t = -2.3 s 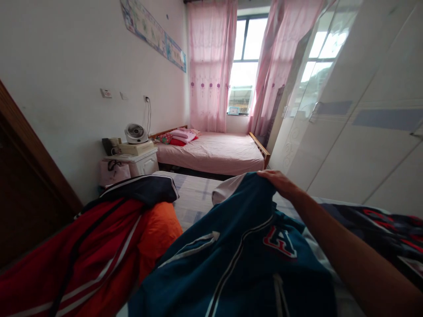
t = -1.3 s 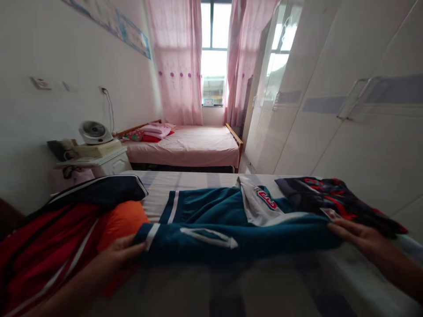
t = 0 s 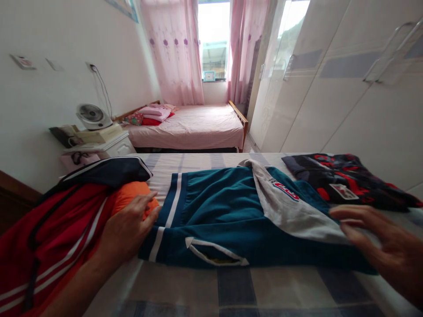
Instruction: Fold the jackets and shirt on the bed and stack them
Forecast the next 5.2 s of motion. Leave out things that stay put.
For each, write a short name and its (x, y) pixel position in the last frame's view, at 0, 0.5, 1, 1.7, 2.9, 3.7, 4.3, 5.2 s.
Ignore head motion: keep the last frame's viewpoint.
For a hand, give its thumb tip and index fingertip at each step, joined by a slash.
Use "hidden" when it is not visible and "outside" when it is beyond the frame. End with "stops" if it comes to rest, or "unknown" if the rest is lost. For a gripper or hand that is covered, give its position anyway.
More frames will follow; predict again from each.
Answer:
left hand: (160, 207)/(158, 193) (172, 181)/(174, 174) (192, 185)/(197, 176) (244, 165)/(251, 159) (201, 201)/(211, 196) (192, 207)/(201, 200) (180, 225)/(192, 215) (198, 231)/(201, 212)
right hand: (329, 224)/(321, 215) (265, 220)/(260, 221) (266, 220)/(260, 221) (267, 220)/(261, 221) (282, 268)/(265, 253) (320, 231)/(313, 227) (328, 244)/(318, 233) (271, 231)/(262, 210)

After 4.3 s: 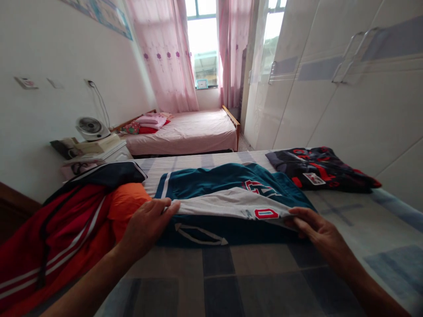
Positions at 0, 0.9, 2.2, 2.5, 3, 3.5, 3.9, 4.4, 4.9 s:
teal and grey varsity jacket: (228, 207) (228, 209) (222, 206) (224, 214) (233, 211) (226, 199) (228, 207) (228, 212) (220, 210)
left hand: (168, 214)/(179, 205) (186, 220)/(190, 205) (170, 171)/(173, 169) (161, 197)/(169, 197) (195, 184)/(196, 179) (203, 194)/(197, 181) (202, 193)/(196, 180) unknown
right hand: (292, 219)/(288, 213) (249, 215)/(242, 198) (261, 156)/(261, 156) (279, 192)/(273, 189) (258, 166)/(256, 171) (254, 174)/(260, 177) (262, 156)/(262, 156) (262, 160)/(256, 154) (258, 158)/(252, 147)

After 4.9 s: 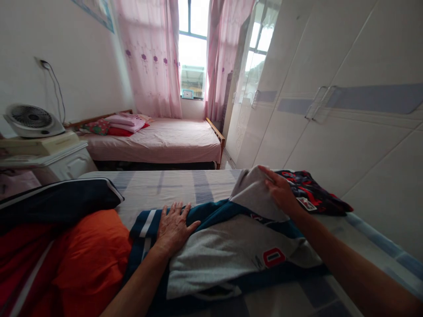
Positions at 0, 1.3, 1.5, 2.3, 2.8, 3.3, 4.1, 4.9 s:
teal and grey varsity jacket: (225, 245) (225, 250) (223, 246) (232, 242) (229, 241) (229, 240) (241, 241) (233, 242)
left hand: (198, 220)/(190, 204) (197, 220)/(189, 205) (197, 220)/(189, 205) (164, 210)/(162, 205) (155, 205)/(153, 207) (173, 223)/(174, 210) (236, 245)/(238, 245) (161, 217)/(158, 212)
right hand: (264, 184)/(257, 170) (283, 225)/(262, 219) (277, 202)/(260, 194) (273, 196)/(267, 193) (258, 200)/(257, 199) (260, 210)/(254, 209) (260, 211)/(254, 209) (265, 219)/(266, 223)

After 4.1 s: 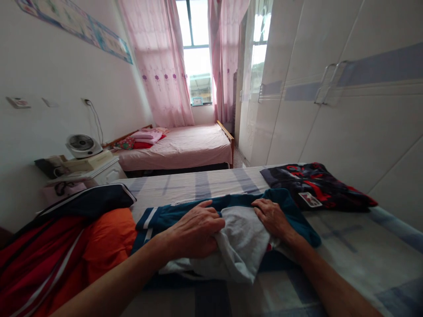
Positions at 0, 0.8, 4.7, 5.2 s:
teal and grey varsity jacket: (228, 236) (222, 237) (155, 245) (171, 246)
left hand: (213, 236)/(215, 236) (160, 213)/(159, 210) unknown
right hand: (255, 208)/(251, 207) (256, 215)/(259, 220) (161, 216)/(166, 195) (189, 203)/(196, 204)

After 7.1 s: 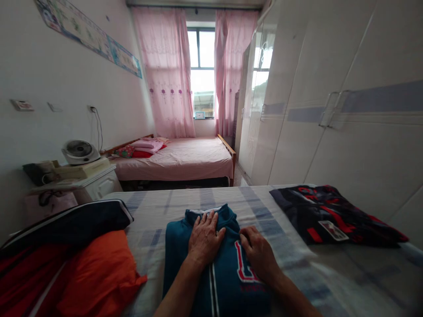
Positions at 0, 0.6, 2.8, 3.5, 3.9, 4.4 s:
teal and grey varsity jacket: (215, 264) (216, 271) (213, 273) (214, 258) stops
left hand: (224, 228)/(218, 213) (224, 227)/(217, 213) (188, 220)/(191, 214) (182, 205)/(186, 209) (179, 208)/(181, 202) (184, 224)/(188, 211)
right hand: (243, 234)/(239, 236) (241, 234)/(236, 228) (219, 207)/(223, 209) unknown

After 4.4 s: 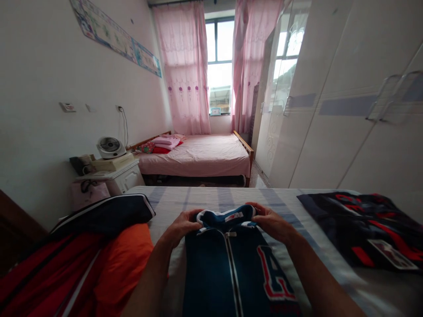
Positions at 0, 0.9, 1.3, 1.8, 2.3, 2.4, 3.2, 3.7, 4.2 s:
teal and grey varsity jacket: (235, 269) (235, 269) (235, 270) (235, 270) (235, 272) (234, 272) (234, 282) stops
left hand: (205, 226)/(208, 212) (204, 209)/(206, 217) (201, 208)/(201, 210) (228, 223)/(228, 218) (221, 214)/(222, 214) (208, 207)/(210, 211) (196, 219)/(193, 224) (198, 215)/(199, 217) (198, 220)/(196, 210)
right hand: (253, 220)/(246, 206) (248, 206)/(247, 209) (252, 200)/(252, 202) (244, 207)/(248, 219) (256, 220)/(253, 217) (258, 212)/(253, 211) (221, 234)/(213, 226) (217, 233)/(214, 235) (223, 243)/(215, 242)

